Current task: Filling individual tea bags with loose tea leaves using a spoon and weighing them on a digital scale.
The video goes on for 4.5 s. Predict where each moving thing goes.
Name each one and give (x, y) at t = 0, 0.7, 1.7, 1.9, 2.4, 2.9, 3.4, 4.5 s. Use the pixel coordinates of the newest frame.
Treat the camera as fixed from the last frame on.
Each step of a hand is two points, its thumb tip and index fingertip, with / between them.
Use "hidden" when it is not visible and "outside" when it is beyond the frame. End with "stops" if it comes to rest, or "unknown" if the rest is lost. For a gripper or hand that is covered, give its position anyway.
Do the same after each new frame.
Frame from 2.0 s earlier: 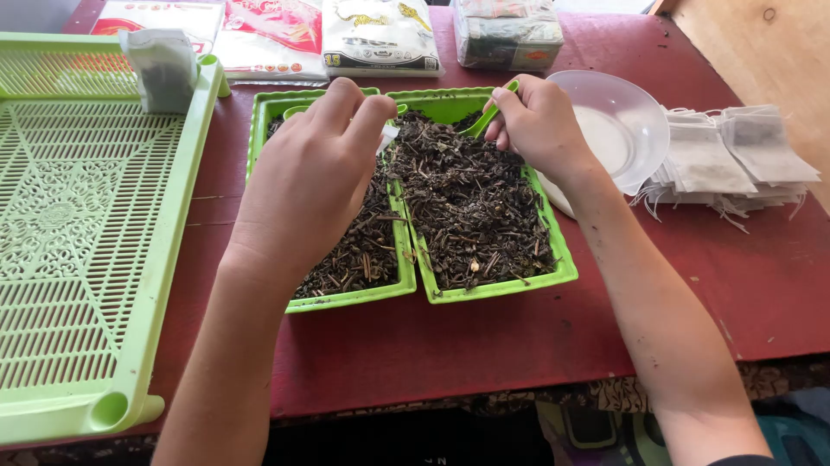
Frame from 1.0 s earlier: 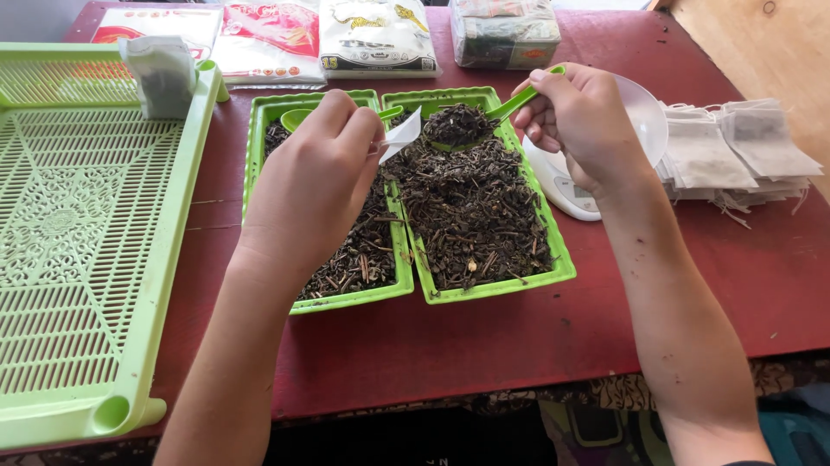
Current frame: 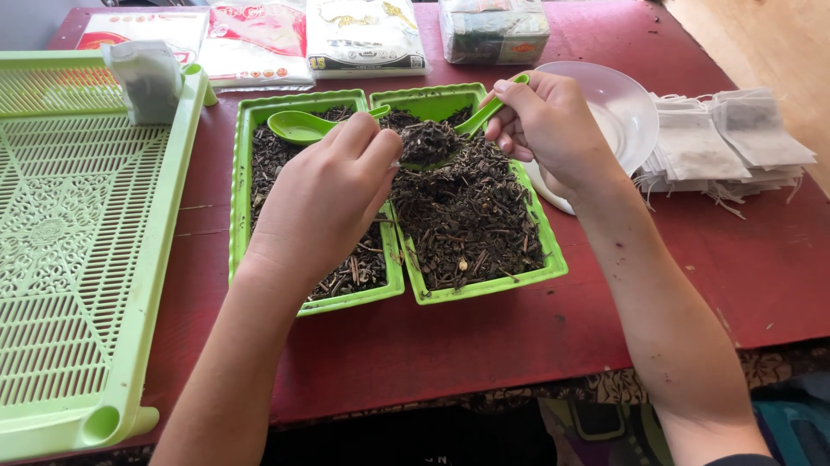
green plastic spoon: (464, 128) (459, 124) (450, 99) (454, 103) (459, 129) (461, 120) (462, 106) (437, 91)
white drawstring tea bag: (396, 163) (404, 167) (364, 159) (366, 160) (387, 157) (382, 154) (377, 153) (385, 150)
left hand: (385, 167)/(382, 160) (395, 156)/(383, 169) (379, 148)/(378, 143) (375, 149)/(370, 145) (392, 160)/(384, 154) (384, 151)/(369, 147) (388, 150)/(374, 144) (387, 134)/(382, 137)
right hand: (498, 88)/(488, 106) (485, 88)/(474, 107) (464, 63)/(469, 76) (468, 60)/(477, 77) (476, 45)/(474, 79) (500, 12)/(486, 55) (480, 30)/(488, 55) outside/(472, 29)

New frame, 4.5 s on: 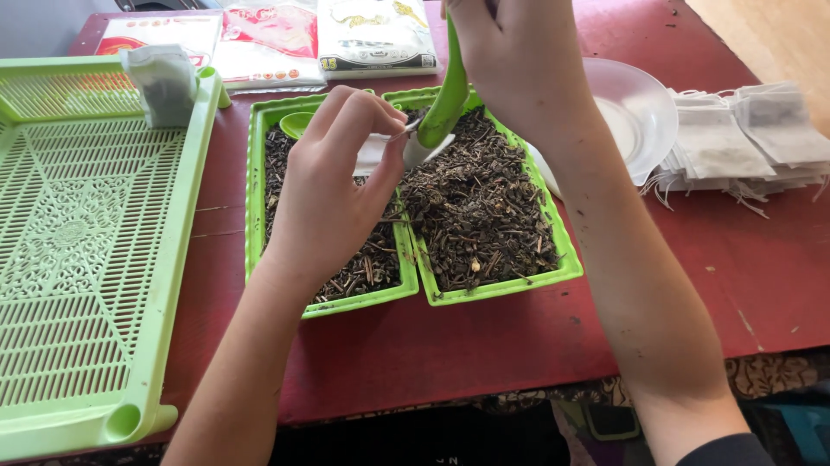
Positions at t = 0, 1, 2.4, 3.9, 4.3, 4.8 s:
green plastic spoon: (451, 91) (457, 67) (508, 23) (472, 136) stops
white drawstring tea bag: (399, 151) (392, 147) (366, 129) (396, 131) (402, 131) (408, 141)
left hand: (402, 135)/(397, 138) (382, 128)/(361, 139) (312, 85)/(293, 92) (374, 104)/(356, 106) (378, 111)/(363, 113) (389, 118)/(368, 118)
right hand: outside/(487, 28) outside/(497, 38) outside/(569, 20) (435, 101)/(441, 100) (435, 99)/(443, 101) (437, 113)/(443, 115)

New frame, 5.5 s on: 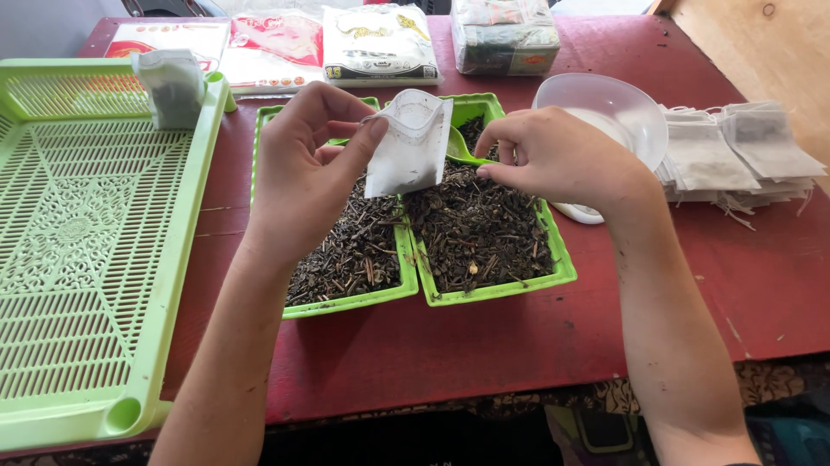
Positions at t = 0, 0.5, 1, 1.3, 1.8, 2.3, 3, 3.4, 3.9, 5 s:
green plastic spoon: (472, 158) (483, 131) (522, 165) (494, 175) (473, 167) (457, 155) (468, 135) (478, 111) (477, 116) (487, 128)
white drawstring tea bag: (409, 146) (410, 147) (401, 144) (397, 145) (399, 141) (392, 141) stops
left hand: (387, 125)/(368, 127) (391, 129)/(378, 128) (382, 116)/(368, 113) (384, 117)/(372, 116) (375, 115)/(367, 118) (363, 109)/(355, 112) stops
right hand: (484, 174)/(485, 164) (506, 81)/(510, 96) (539, 61)/(544, 88) (496, 80)/(511, 103) (479, 86)/(498, 96) (449, 117)/(472, 107) (477, 130)/(469, 135) (493, 109)/(490, 108) (485, 114)/(490, 114) (495, 101)/(502, 126)

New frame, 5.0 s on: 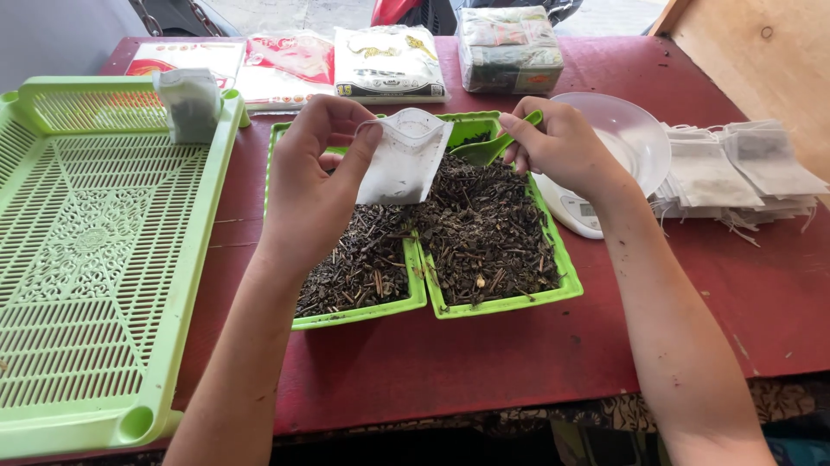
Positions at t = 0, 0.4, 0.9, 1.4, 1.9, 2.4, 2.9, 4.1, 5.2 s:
green plastic spoon: (494, 146) (498, 151) (500, 130) (489, 173) (473, 166) (493, 124) (483, 130) (486, 152) (500, 125)
right hand: (501, 120)/(508, 144) (504, 121)/(513, 149) (512, 102)/(513, 124) (496, 153)/(503, 167) (494, 168)/(473, 163) (504, 118)/(500, 119) (490, 126)/(493, 128) (493, 127)/(492, 149) (521, 98)/(501, 114)

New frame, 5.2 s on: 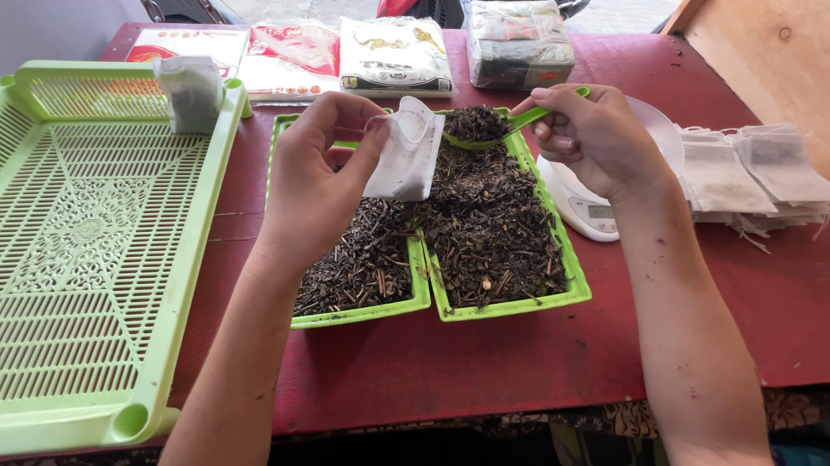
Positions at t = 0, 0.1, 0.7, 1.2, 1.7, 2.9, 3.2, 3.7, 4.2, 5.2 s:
green plastic spoon: (511, 124) (516, 119) (529, 97) (525, 101) (520, 91) (511, 97) (511, 92) (492, 91) (471, 90) (448, 91)
white drawstring tea bag: (405, 153) (405, 154) (417, 156) (415, 160) (411, 164) (419, 166) (420, 167) (419, 168) (412, 170) (409, 168)
left hand: (386, 127)/(380, 128) (391, 134)/(386, 126) (394, 133)/(389, 138) (398, 133)/(395, 135) (403, 135)/(401, 139) (409, 141)/(404, 144) (410, 140)/(404, 144) (409, 138)/(404, 144) (407, 139)/(402, 143) (392, 137)/(378, 141)
right hand: (533, 96)/(512, 113) (538, 93)/(522, 112) (554, 61)/(536, 82) (553, 57)/(536, 85) (543, 26)/(529, 69) outside/(533, 60) outside/(532, 52) unknown

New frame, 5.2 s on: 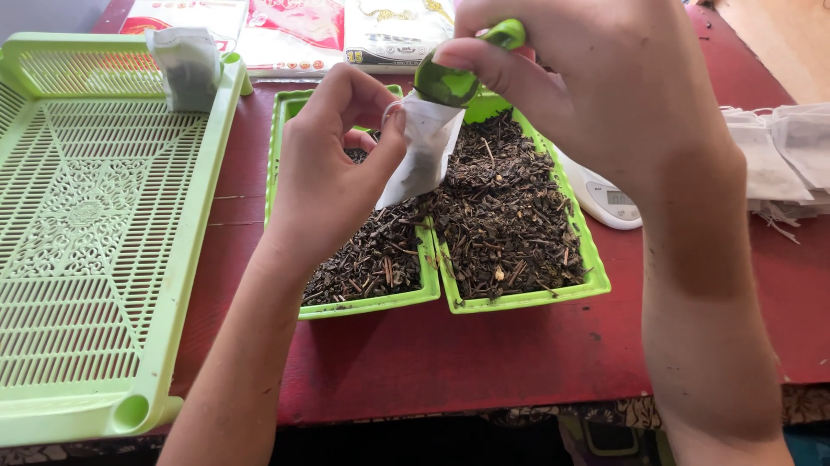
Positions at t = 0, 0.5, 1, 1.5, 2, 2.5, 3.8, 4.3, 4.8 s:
green plastic spoon: (464, 65) (463, 28) (498, 22) (472, 78) (466, 111) (499, 132) (491, 151) (500, 114) (510, 133)
white drawstring tea bag: (420, 151) (419, 140) (410, 136) (403, 132) stops
left hand: (401, 117)/(386, 122) (386, 104)/(369, 116) (379, 100)/(360, 111) (369, 96)/(355, 98) stops
right hand: (446, 50)/(479, 39) (472, 16)/(506, 52) outside/(534, 19) (472, 79)/(470, 66) (469, 134)/(458, 107) (514, 154)/(503, 134) (506, 161)/(502, 143) (511, 114)/(529, 123) (521, 98)/(538, 150)

